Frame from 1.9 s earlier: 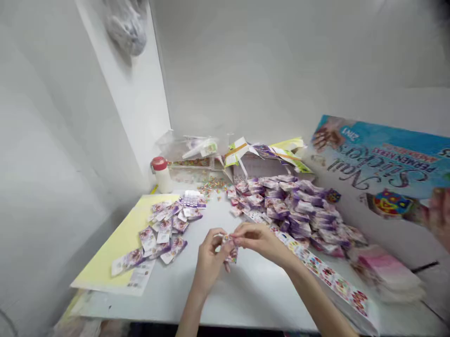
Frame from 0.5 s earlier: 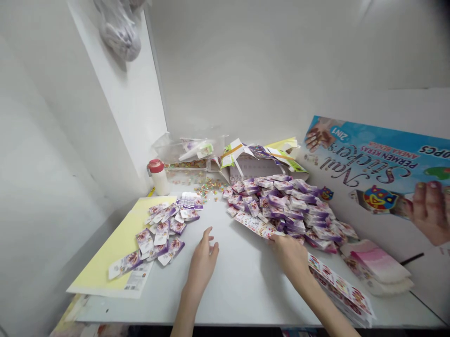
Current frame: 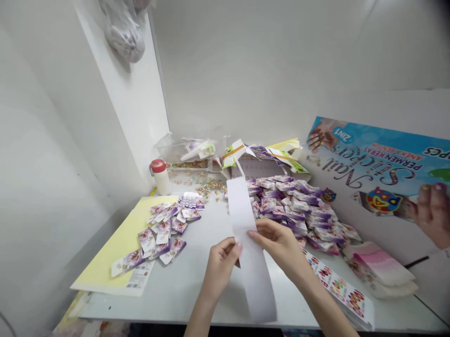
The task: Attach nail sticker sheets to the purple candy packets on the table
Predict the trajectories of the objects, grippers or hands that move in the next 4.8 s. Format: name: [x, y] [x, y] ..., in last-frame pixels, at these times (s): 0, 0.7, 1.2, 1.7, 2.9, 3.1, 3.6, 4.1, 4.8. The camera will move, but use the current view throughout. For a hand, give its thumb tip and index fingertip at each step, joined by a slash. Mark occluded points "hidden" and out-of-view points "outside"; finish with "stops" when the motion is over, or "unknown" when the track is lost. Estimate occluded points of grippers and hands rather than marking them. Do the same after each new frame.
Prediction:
nail sticker strip: [247, 243] [226, 223] [223, 212] [217, 216] [193, 214] [198, 219] [210, 233] [205, 226] [213, 227]
left hand: [243, 243]/[249, 239] [229, 240]/[232, 240] [228, 236]/[227, 231] [226, 238]/[227, 234] [202, 228]/[205, 232] [208, 230]/[205, 225] [209, 236]/[208, 228] [207, 232]/[205, 230] [213, 232]/[214, 230]
right hand: [249, 232]/[247, 230] [236, 234]/[232, 242] [234, 235]/[231, 231] [233, 235]/[230, 236] [218, 215]/[215, 214] [223, 221]/[217, 218] [226, 225]/[220, 218] [223, 223]/[220, 221] [215, 228]/[212, 223]

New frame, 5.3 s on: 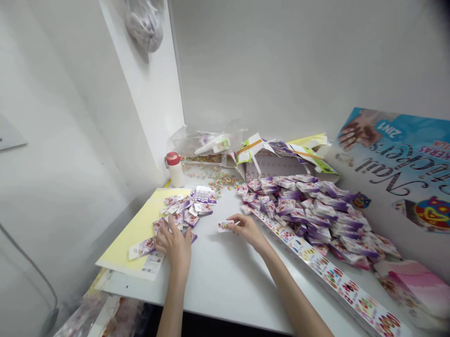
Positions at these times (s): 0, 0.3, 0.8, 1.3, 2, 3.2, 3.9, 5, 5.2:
nail sticker strip: [226, 226] [225, 226] [222, 230] [231, 223] [223, 224] [220, 235] [229, 225] [223, 234] [226, 223]
purple candy packet: [177, 222] [181, 221] [205, 220] [222, 231] [221, 232] [217, 237] [227, 234] [223, 240] [226, 227]
left hand: [185, 226]/[170, 216] [183, 226]/[176, 217] [212, 221]/[208, 215] [225, 230]/[226, 225] [225, 229]/[225, 224] [224, 237]/[226, 229] [228, 232]/[226, 222] [224, 231]/[220, 228] [223, 228]/[217, 217]
right hand: [227, 225]/[226, 223] [226, 224]/[225, 221] [225, 229]/[222, 220] [234, 219]/[233, 215] [227, 224]/[226, 225] [226, 236]/[222, 243] [232, 226]/[228, 214] [229, 233]/[223, 235] [233, 224]/[228, 216]

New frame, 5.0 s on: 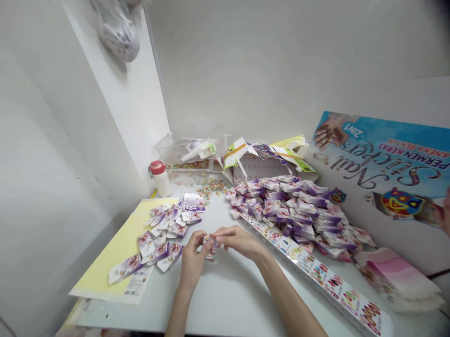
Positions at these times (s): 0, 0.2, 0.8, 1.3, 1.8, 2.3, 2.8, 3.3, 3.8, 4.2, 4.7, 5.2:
nail sticker strip: [210, 242] [214, 231] hidden hidden hidden hidden hidden hidden hidden hidden hidden hidden
purple candy packet: [210, 249] [213, 235] hidden hidden hidden hidden hidden hidden hidden hidden hidden hidden
stack of nail sticker strips: [306, 262] [306, 262] [306, 262] [306, 262] [307, 263] [306, 268] [307, 275] [303, 287] [302, 285] [301, 284] [293, 278] [292, 277]
purple candy packet: hidden hidden hidden hidden hidden [256, 208] [256, 208] [243, 238] [247, 228] [244, 212] [245, 215] [243, 208]
purple candy packet: hidden hidden hidden hidden hidden hidden [247, 244] [238, 251] [232, 220] [233, 203] hidden hidden
left hand: [212, 240]/[208, 237] [210, 237]/[204, 225] [210, 237]/[203, 227] [211, 239]/[207, 229] [212, 241]/[210, 232] [212, 240]/[212, 234] [224, 247]/[224, 238] [244, 259]/[234, 236] [247, 233]/[244, 219] [248, 213]/[243, 198] [247, 224]/[238, 201] [243, 221]/[235, 204]
right hand: [216, 242]/[211, 244] [220, 231]/[216, 223] [265, 226]/[258, 224] [290, 257]/[299, 251] [293, 262]/[300, 255] [296, 272]/[298, 256] [300, 283]/[293, 260] [303, 302]/[284, 268] [302, 299]/[281, 263] [302, 299]/[282, 258] [293, 291]/[271, 253] [292, 279]/[276, 245]

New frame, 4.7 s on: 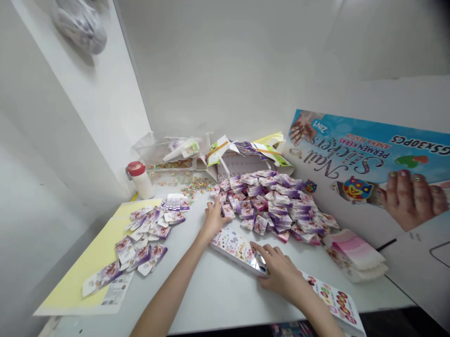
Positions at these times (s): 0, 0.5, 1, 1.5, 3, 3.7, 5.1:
stack of nail sticker strips: [271, 265] [269, 264] [249, 233] stops
nail sticker strip: hidden [275, 257] [277, 251] [272, 249] [195, 194] [190, 227] [194, 229]
left hand: [230, 219]/[221, 197] [226, 217]/[218, 201] [217, 218]/[213, 208] [208, 218]/[210, 211] [180, 203]/[197, 204] [181, 205]/[182, 201] [187, 207]/[187, 203]
right hand: [270, 277]/[251, 245] [270, 266]/[257, 236] [268, 255]/[258, 237] [268, 257]/[262, 258] [191, 185]/[193, 186] [186, 205]/[184, 198] [194, 207]/[191, 203]

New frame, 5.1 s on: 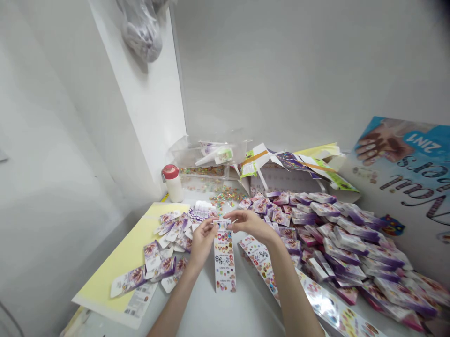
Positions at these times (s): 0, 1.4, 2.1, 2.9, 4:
nail sticker strip: [224, 255] [224, 252] [231, 249] [233, 251] [234, 253]

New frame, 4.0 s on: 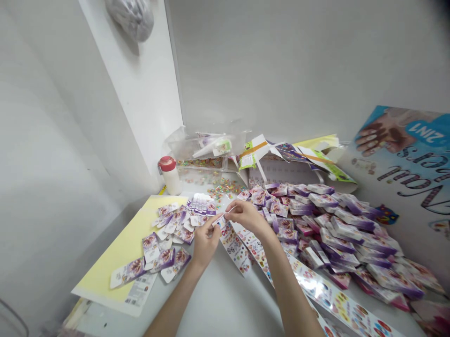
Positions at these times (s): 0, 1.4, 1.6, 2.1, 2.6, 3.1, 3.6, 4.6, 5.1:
nail sticker strip: [233, 244] [234, 245] [234, 245] [235, 247] [234, 246] [233, 245] [228, 246] [229, 218] [212, 201]
left hand: [219, 225]/[223, 216] [219, 225]/[222, 216] [218, 225]/[222, 216] [219, 227]/[223, 217] [219, 227]/[223, 216] [219, 227]/[222, 216] [213, 220]/[214, 209] [215, 220]/[219, 216] [217, 218]/[209, 209]
right hand: [224, 216]/[227, 213] [225, 216]/[226, 213] [226, 216]/[226, 212] [226, 218]/[226, 215] [226, 218]/[226, 217] [223, 217]/[230, 221] [221, 215]/[222, 216] [225, 213]/[224, 216] [229, 201]/[225, 205]

